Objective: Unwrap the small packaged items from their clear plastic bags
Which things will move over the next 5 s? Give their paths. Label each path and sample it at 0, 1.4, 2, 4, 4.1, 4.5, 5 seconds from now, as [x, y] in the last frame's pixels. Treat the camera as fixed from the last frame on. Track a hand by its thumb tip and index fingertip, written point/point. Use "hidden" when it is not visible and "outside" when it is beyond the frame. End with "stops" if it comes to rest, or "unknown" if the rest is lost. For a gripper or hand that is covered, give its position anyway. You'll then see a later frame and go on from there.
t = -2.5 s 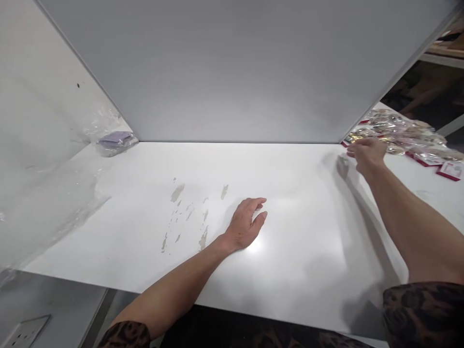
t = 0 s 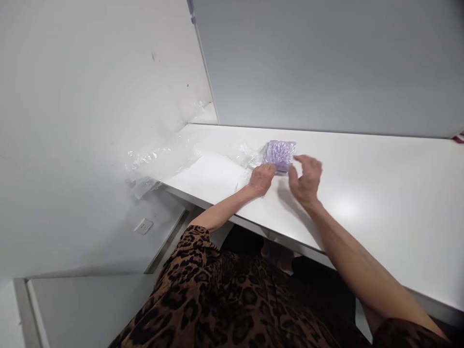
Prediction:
stack of purple packets: [280, 156] [291, 148] [296, 161] [289, 152] [292, 153] stops
clear plastic wrap of purple packets: [274, 156] [299, 145] [301, 153] [285, 158] [288, 160] stops
left hand: [268, 172]/[274, 174] [279, 142]/[293, 139] [284, 146]/[309, 150] [272, 142]/[299, 142] [281, 144]/[305, 148] [284, 145]/[302, 142] [287, 146]/[298, 144]
right hand: [288, 167]/[288, 161] [317, 152]/[327, 139] [337, 149]/[349, 143] [282, 171]/[289, 157] [285, 169]/[295, 152] [287, 168]/[299, 149] [292, 165]/[307, 146]

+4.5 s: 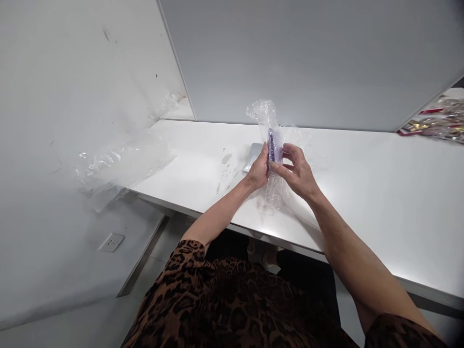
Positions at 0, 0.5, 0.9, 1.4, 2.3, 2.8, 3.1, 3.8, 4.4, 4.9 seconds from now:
stack of purple packets: [275, 147] [276, 150] [285, 146] [301, 146] [291, 168] [311, 184] [301, 196] [354, 197] [332, 190] [364, 199]
clear plastic wrap of purple packets: [270, 155] [273, 157] [276, 156] [285, 156] [278, 190] [281, 194] [276, 197] [285, 206] [279, 204] [273, 208]
left hand: [264, 142]/[282, 138] [268, 142]/[278, 140] [282, 145]/[276, 154] [252, 137]/[265, 142] [264, 161]/[270, 172] [257, 178]/[246, 178] [261, 179]/[248, 179] [254, 177]/[242, 179] [246, 177]/[234, 180] [237, 181]/[226, 183]
right hand: [270, 166]/[279, 146] [275, 162]/[287, 142] [277, 160]/[285, 142] [308, 142]/[309, 144] [286, 168]/[289, 166] [319, 187]/[325, 183] [294, 198]/[309, 179] [351, 206]/[366, 200] [321, 205]/[325, 193] [340, 208]/[346, 197]

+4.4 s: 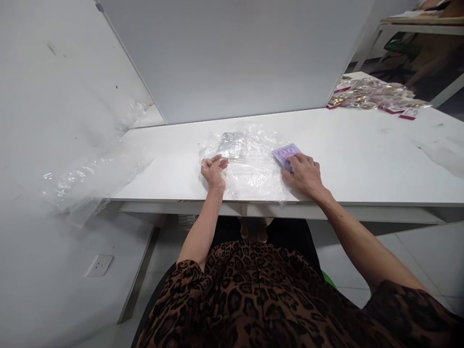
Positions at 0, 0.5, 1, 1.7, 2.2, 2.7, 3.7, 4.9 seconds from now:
stack of purple packets: [288, 157] [310, 157] [320, 151] stops
stack of silver foil packets: [231, 145] [231, 145] [231, 145] [231, 145] [231, 145] [231, 145] [238, 147] [244, 149]
clear plastic wrap of purple packets: [250, 174] [247, 178] [244, 181] [226, 199] [103, 132] [99, 155] stops
left hand: [221, 160]/[211, 165] [214, 165]/[205, 169] [207, 171]/[198, 177] [229, 188]/[229, 183] [124, 153]/[113, 156] [136, 166]/[128, 172] [245, 159]/[245, 158] [246, 144]/[238, 144]
right hand: [283, 170]/[285, 161] [296, 168]/[300, 160] [306, 160]/[310, 160] [237, 190]/[233, 187] [255, 187]/[256, 183] [253, 162]/[253, 154] [269, 141]/[269, 148] [265, 135]/[268, 143]

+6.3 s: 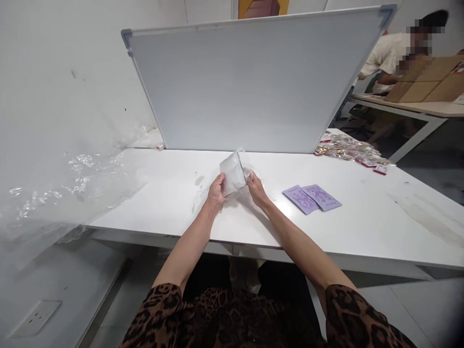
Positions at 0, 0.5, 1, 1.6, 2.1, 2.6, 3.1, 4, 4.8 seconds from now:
stack of silver foil packets: [233, 173] [243, 171] [229, 175] [234, 171] [226, 172] [227, 174] [229, 174] [243, 178] [241, 178]
clear plastic wrap of silver packets: [241, 176] [248, 180] [242, 180] [250, 184] [243, 182] [240, 184] [255, 194] [262, 200] [255, 209]
left hand: [226, 169]/[229, 173] [228, 167]/[237, 175] [229, 170]/[234, 171] [238, 176]/[236, 172] [217, 168]/[227, 167] [215, 168]/[224, 166] [220, 173]/[225, 169] [229, 174]/[235, 169] [222, 170]/[234, 169]
right hand: [243, 174]/[241, 174] [248, 172]/[244, 175] [246, 178]/[246, 175] [251, 178]/[252, 168] [236, 201]/[232, 202] [243, 196]/[241, 195] [240, 201]/[229, 192] [289, 156]/[285, 160] [250, 170]/[253, 173]

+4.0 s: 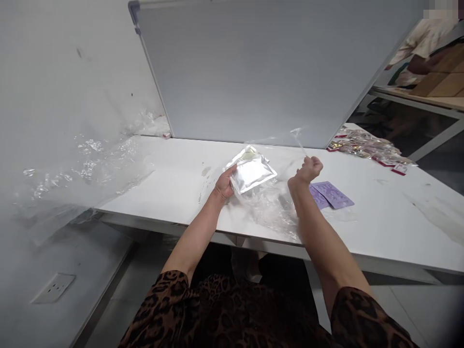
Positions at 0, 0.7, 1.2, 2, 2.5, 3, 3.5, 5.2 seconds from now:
stack of silver foil packets: [252, 170] [249, 170] [276, 168] [319, 191] stops
clear plastic wrap of purple packets: [93, 158] [93, 158] [93, 158] [93, 158] [93, 158] [93, 158] [93, 158] [192, 192]
clear plastic wrap of silver packets: [270, 193] [262, 202] [258, 197] [250, 187] [260, 187] [249, 189] [222, 185] [193, 193]
pile of empty clear plastic bags: [76, 182] [76, 182] [76, 182] [76, 182] [76, 182] [76, 182] [76, 182] [183, 192]
left hand: [237, 166]/[243, 161] [230, 161]/[242, 160] [222, 168]/[229, 163] [225, 163]/[233, 163] [258, 180]/[253, 167] [240, 176]/[234, 172] [203, 173]/[201, 166] unknown
right hand: [302, 149]/[297, 154] [260, 162]/[262, 166] [293, 154]/[293, 160] [259, 197]/[263, 180] [259, 174]/[263, 167] [245, 190]/[247, 182] [242, 205]/[243, 200] [194, 208]/[187, 186]

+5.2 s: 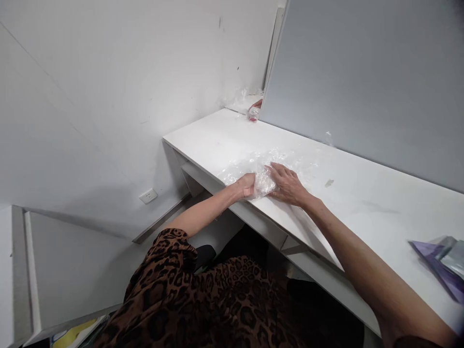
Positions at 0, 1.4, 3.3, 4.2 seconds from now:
stack of silver foil packets: [453, 256] [453, 256] hidden outside
clear plastic wrap of purple packets: [262, 176] [300, 177] hidden hidden
clear plastic wrap of silver packets: [267, 177] [300, 178] hidden hidden
pile of empty clear plastic bags: [257, 172] [299, 174] hidden hidden
right hand: [262, 191]/[263, 168] [310, 170]/[307, 174] [316, 254]/[313, 233] outside

